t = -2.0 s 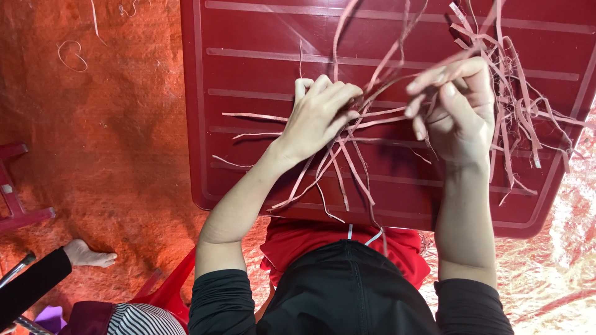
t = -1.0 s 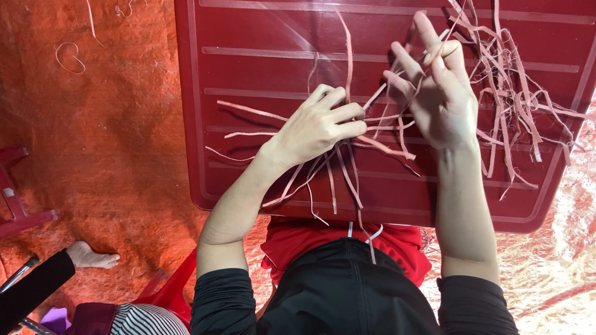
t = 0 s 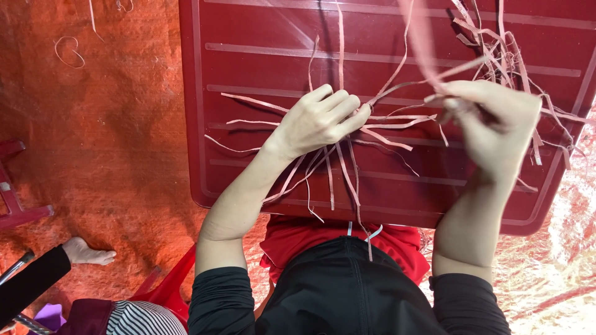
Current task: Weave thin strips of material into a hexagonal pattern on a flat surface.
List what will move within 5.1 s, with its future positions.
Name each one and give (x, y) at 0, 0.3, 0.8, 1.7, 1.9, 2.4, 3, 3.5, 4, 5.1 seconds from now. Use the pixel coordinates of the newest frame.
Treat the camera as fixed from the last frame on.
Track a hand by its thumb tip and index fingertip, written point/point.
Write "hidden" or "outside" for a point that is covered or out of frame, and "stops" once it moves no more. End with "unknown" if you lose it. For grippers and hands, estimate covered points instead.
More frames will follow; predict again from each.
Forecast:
woven pink strip lattice: (339, 128) (335, 129) (345, 137) (349, 141) (348, 142) (353, 146) (351, 139) stops
thin pink strip: (431, 76) (522, 111) (345, 104) (351, 102) (350, 105) (352, 113) stops
left hand: (359, 104)/(365, 108) (359, 106)/(354, 112) (367, 138)/(358, 137) (326, 90)/(334, 81) (322, 95)/(332, 88) (340, 140)/(330, 116) (334, 157)/(332, 103) (334, 155)/(331, 117) stops
right hand: (452, 101)/(443, 99) (563, 125)/(557, 107) (382, 105)/(365, 106) (365, 109)/(377, 104) (366, 111)/(378, 104) (367, 113)/(372, 111) (373, 113)/(374, 108) (376, 112)/(379, 109) (381, 119)/(378, 114) (377, 115)/(381, 113)

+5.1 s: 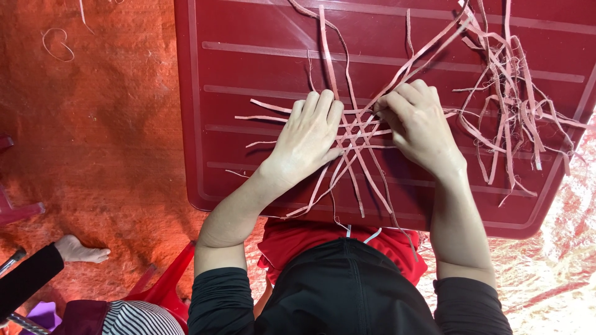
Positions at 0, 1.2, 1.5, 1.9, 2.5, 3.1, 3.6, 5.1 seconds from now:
left hand: (336, 153)/(336, 114) (336, 151)/(346, 114) (336, 150)/(345, 114) (337, 150)/(345, 102) (338, 156)/(348, 114) (339, 152)/(348, 113) (339, 154)/(348, 115) (332, 110)/(339, 108)
right hand: (380, 113)/(384, 111) (365, 140)/(364, 112) (366, 139)/(365, 112) stops

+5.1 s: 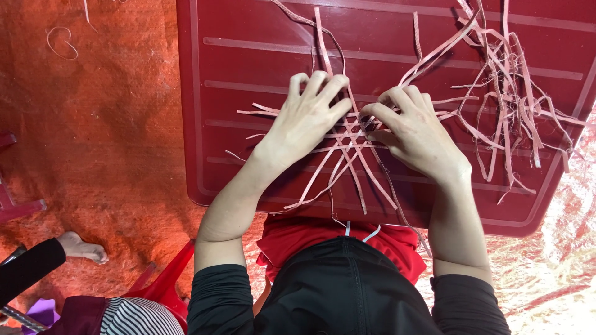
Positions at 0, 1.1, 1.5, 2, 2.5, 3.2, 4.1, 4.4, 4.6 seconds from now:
woven pink strip lattice: (351, 134) (350, 121) (355, 96) (349, 99) (341, 114) (339, 123) stops
left hand: (332, 110)/(340, 107) (319, 100)/(324, 98) (321, 90)/(322, 89) (321, 96)/(319, 95) (310, 112)/(307, 114) (311, 135)/(309, 123) (319, 140)/(318, 116) (321, 147)/(329, 109) (318, 143)/(329, 113)
right hand: (368, 140)/(368, 114) (555, 95)/(559, 82) outside/(583, 73) outside/(584, 109) (387, 106)/(386, 101) (364, 123)/(360, 111) (364, 125)/(361, 112) (355, 138)/(354, 111) (356, 140)/(353, 109)

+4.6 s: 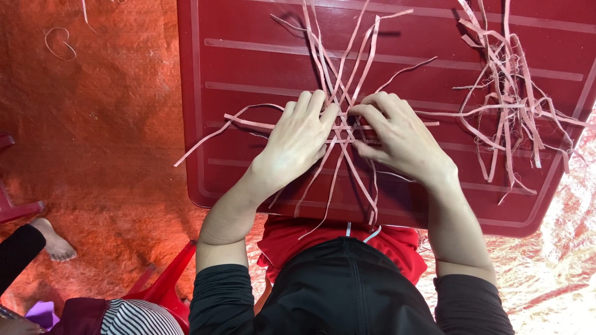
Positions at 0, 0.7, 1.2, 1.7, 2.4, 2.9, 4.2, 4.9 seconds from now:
long curved pink strip: hidden hidden hidden hidden hidden hidden (464, 66) (440, 51)
tangled bunch of pink strips: (508, 92) (508, 92) (508, 92) (508, 92) (508, 92) (508, 92) (497, 85) (523, 101)
left hand: (317, 145)/(328, 115) (320, 142)/(330, 116) (320, 141)/(330, 115) (321, 141)/(331, 113) (325, 115)/(331, 98) (325, 112)/(337, 99) (351, 107)/(354, 96) (355, 111)/(356, 98)
right hand: (355, 143)/(352, 112) (350, 141)/(352, 115) (352, 138)/(353, 115) (352, 138)/(353, 115) (367, 130)/(361, 114) (467, 75)/(460, 72) (507, 68)/(503, 63) (453, 70)/(457, 75)

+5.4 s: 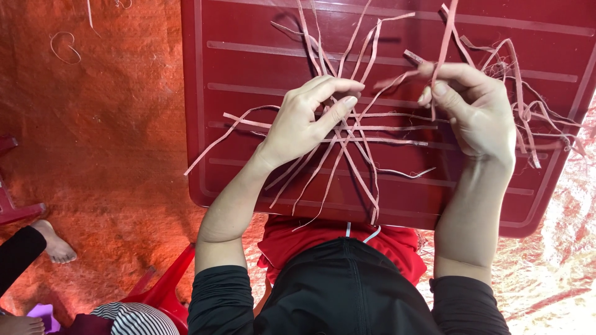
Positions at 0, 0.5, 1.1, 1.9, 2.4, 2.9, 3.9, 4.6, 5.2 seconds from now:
long curved pink strip: (441, 56) (275, 104) (229, 104) (537, 62) (524, 58) (515, 45) stops
flat pink strip: hidden (459, 74) (459, 74) (459, 74) (459, 74) (467, 74) (381, 66) (433, 58) (470, 48)
tangled bunch of pink strips: (512, 100) (500, 103) (496, 98) (497, 105) (497, 105) (509, 104) (520, 102) stops
left hand: (354, 101)/(360, 90) (303, 104)/(313, 27) (305, 72)/(297, 22) (352, 99)/(353, 51) (350, 96)/(356, 57) (355, 99)/(366, 75) (297, 55)/(317, 52) (323, 73)/(332, 45) (354, 97)/(349, 56)
right hand: (432, 87)/(428, 68) (415, 96)/(399, 88) (483, 62)/(478, 62) (553, 72)/(546, 77) (529, 74)/(538, 85) (461, 75)/(471, 74) (422, 100)/(423, 92) (442, 90)/(436, 85) (444, 76)/(443, 76)

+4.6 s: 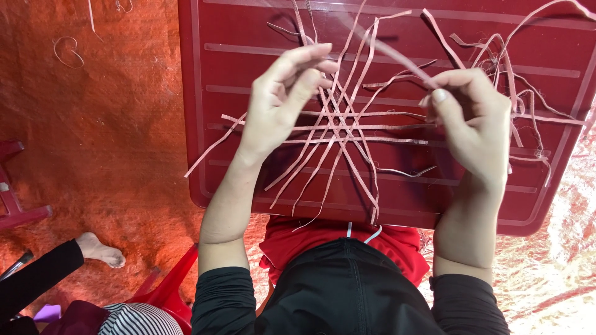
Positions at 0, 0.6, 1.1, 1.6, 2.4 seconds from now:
flat pink strip: (410, 65) (438, 52) (433, 57) (479, 64) (405, 63)
left hand: (318, 75)/(326, 47) (351, 98)/(345, 57) (338, 101)/(342, 54) (341, 101)/(329, 54) (340, 102)/(350, 94)
right hand: (438, 90)/(432, 85) (441, 75)/(440, 76) (434, 80)/(430, 79) (462, 81)/(463, 82) (396, 81)/(396, 78)

